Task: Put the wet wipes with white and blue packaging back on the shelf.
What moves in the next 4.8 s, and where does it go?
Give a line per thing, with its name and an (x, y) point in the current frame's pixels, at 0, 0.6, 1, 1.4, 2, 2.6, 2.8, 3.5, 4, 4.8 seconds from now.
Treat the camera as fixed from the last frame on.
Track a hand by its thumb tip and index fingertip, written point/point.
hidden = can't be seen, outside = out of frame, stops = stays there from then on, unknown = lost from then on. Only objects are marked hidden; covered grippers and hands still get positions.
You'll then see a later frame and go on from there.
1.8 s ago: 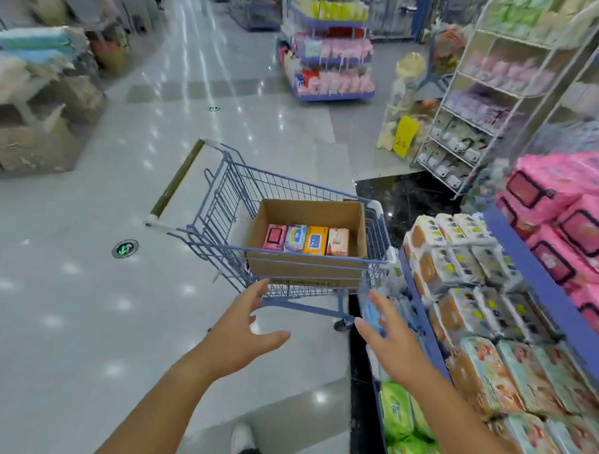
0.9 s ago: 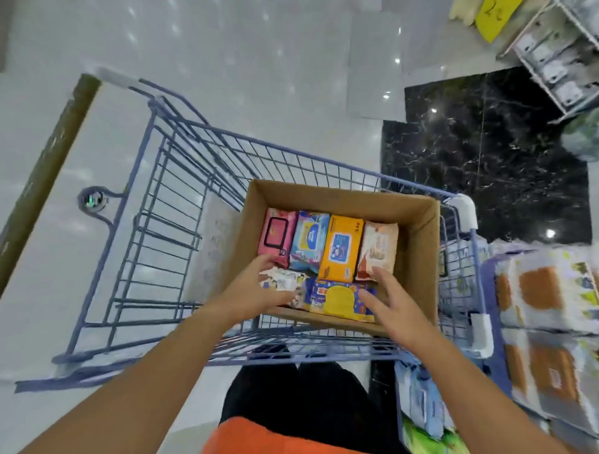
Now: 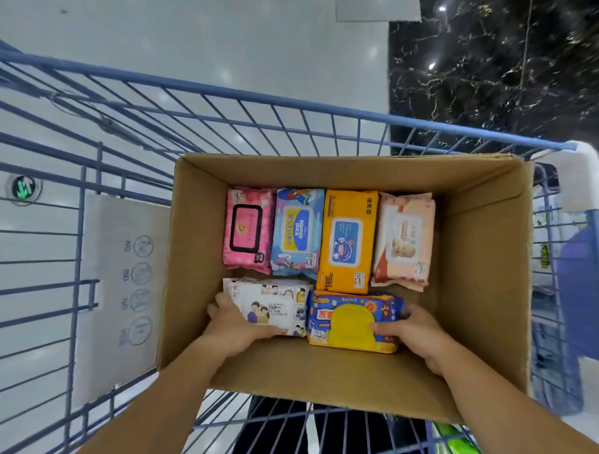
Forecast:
white wet wipes pack with family illustration: (268, 305) (276, 314) (257, 275) (257, 269) (263, 262) (252, 262) (248, 256) (233, 265) (208, 295) hidden
dark blue wet wipes pack with yellow lid: (354, 322) (369, 328) (388, 250) (352, 242) (368, 238) (383, 241) (359, 250) (347, 263) (417, 287) hidden
left hand: (279, 330)/(236, 302) (279, 327)/(258, 303) (243, 281)/(220, 257) (251, 277)/(229, 260) (254, 271)/(245, 249) (242, 272)/(232, 247) (237, 264)/(229, 241) (222, 273)/(207, 251) (177, 318)/(178, 268) unknown
right hand: (369, 330)/(380, 313) (375, 327)/(394, 301) (371, 246)/(369, 213) (392, 224)/(416, 207) (367, 259)/(377, 256) (401, 263)/(395, 259) (342, 279)/(320, 283) (346, 256)/(352, 237) (434, 295)/(440, 281) unknown

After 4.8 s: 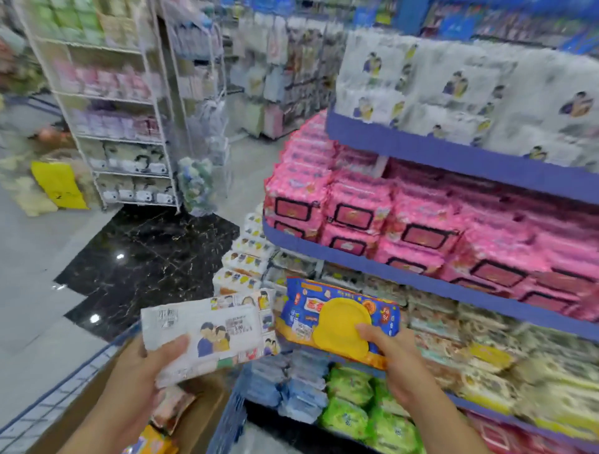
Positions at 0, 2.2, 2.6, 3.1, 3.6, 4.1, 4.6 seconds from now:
white wet wipes pack with family illustration: (212, 335) outside outside outside outside outside outside
dark blue wet wipes pack with yellow lid: (339, 323) outside outside outside outside outside hidden
left hand: (188, 338)/(193, 320) outside outside outside outside outside outside
right hand: (356, 336)/(356, 314) outside outside outside outside outside outside

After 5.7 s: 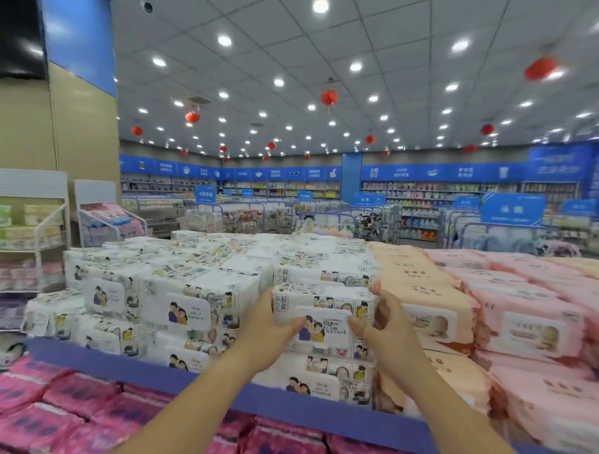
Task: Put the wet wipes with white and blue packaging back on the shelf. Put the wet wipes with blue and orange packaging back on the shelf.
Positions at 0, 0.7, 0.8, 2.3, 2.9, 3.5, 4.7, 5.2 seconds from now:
white wet wipes pack with family illustration: (324, 320) (65, 242) (40, 243) (64, 282) stops
left hand: (308, 316)/(291, 287) (28, 240)/(30, 224) outside outside unknown
right hand: (345, 316)/(367, 281) (84, 235)/(126, 210) (45, 239)/(90, 214) outside outside outside outside outside

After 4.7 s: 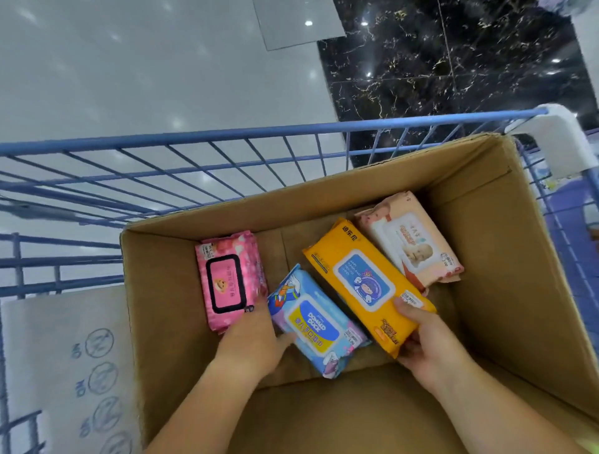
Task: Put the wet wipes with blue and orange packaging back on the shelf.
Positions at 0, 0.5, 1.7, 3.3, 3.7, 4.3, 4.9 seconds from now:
light blue Donald Duck wet wipes pack: (316, 321) (328, 333) (266, 277) hidden hidden hidden hidden
left hand: (296, 324)/(272, 297) (318, 342)/(306, 319) (263, 267)/(266, 226) unknown

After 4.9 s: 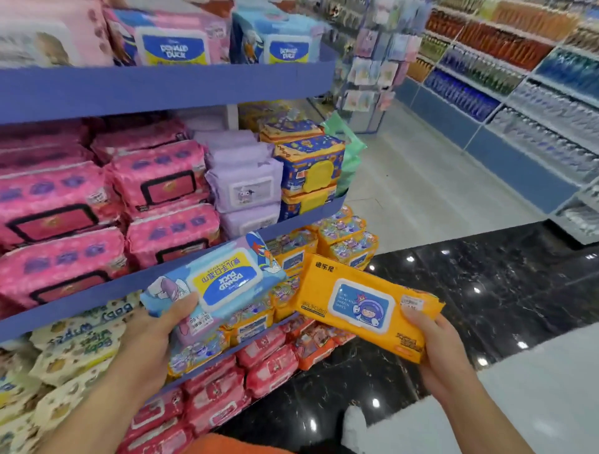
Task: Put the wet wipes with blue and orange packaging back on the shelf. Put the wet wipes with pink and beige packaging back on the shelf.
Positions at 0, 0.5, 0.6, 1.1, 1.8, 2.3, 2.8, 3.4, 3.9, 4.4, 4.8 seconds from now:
light blue Donald Duck wet wipes pack: (215, 286) (283, 286) (288, 288) (307, 274) (350, 229) (382, 87) outside outside outside hidden hidden
orange wet wipes pack: (365, 306) (326, 261) (321, 265) (306, 270) (335, 245) (396, 195) hidden hidden hidden hidden hidden
left hand: (201, 307)/(201, 294) (270, 309)/(254, 295) (281, 306)/(254, 301) (312, 288)/(266, 295) (344, 249)/(305, 257) (332, 49)/(302, 77) outside outside outside unknown
right hand: (395, 305)/(395, 296) (331, 256)/(334, 242) (324, 260)/(325, 239) (323, 262)/(315, 253) (342, 217)/(318, 211) (354, 83)/(318, 47) outside outside outside unknown

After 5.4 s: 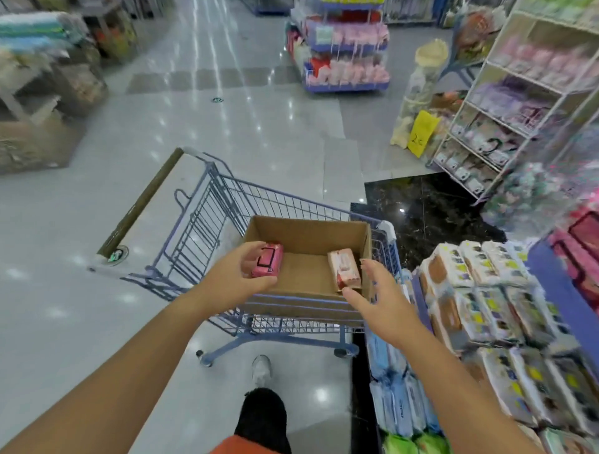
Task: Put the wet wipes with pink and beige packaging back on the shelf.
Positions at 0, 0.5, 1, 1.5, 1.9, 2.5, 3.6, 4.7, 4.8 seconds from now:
pink wet wipes pack with black-rimmed lid: (268, 260) (268, 260) (269, 257) (285, 264) (293, 267) (294, 269) (326, 209) outside outside
beige wet wipes pack with baby picture: (344, 269) (344, 269) (342, 263) (344, 263) (344, 264) (344, 266) (383, 246) hidden hidden
left hand: (276, 275)/(269, 240) (278, 245)/(274, 237) (272, 260)/(260, 268) (281, 262)/(263, 263) (293, 273)/(280, 284) (292, 277)/(278, 277) (324, 212)/(325, 215) outside outside
right hand: (340, 284)/(356, 253) (321, 252)/(340, 254) (340, 263)/(344, 276) (344, 264)/(346, 271) (342, 263)/(345, 273) (341, 265)/(346, 274) (383, 251)/(401, 270) unknown

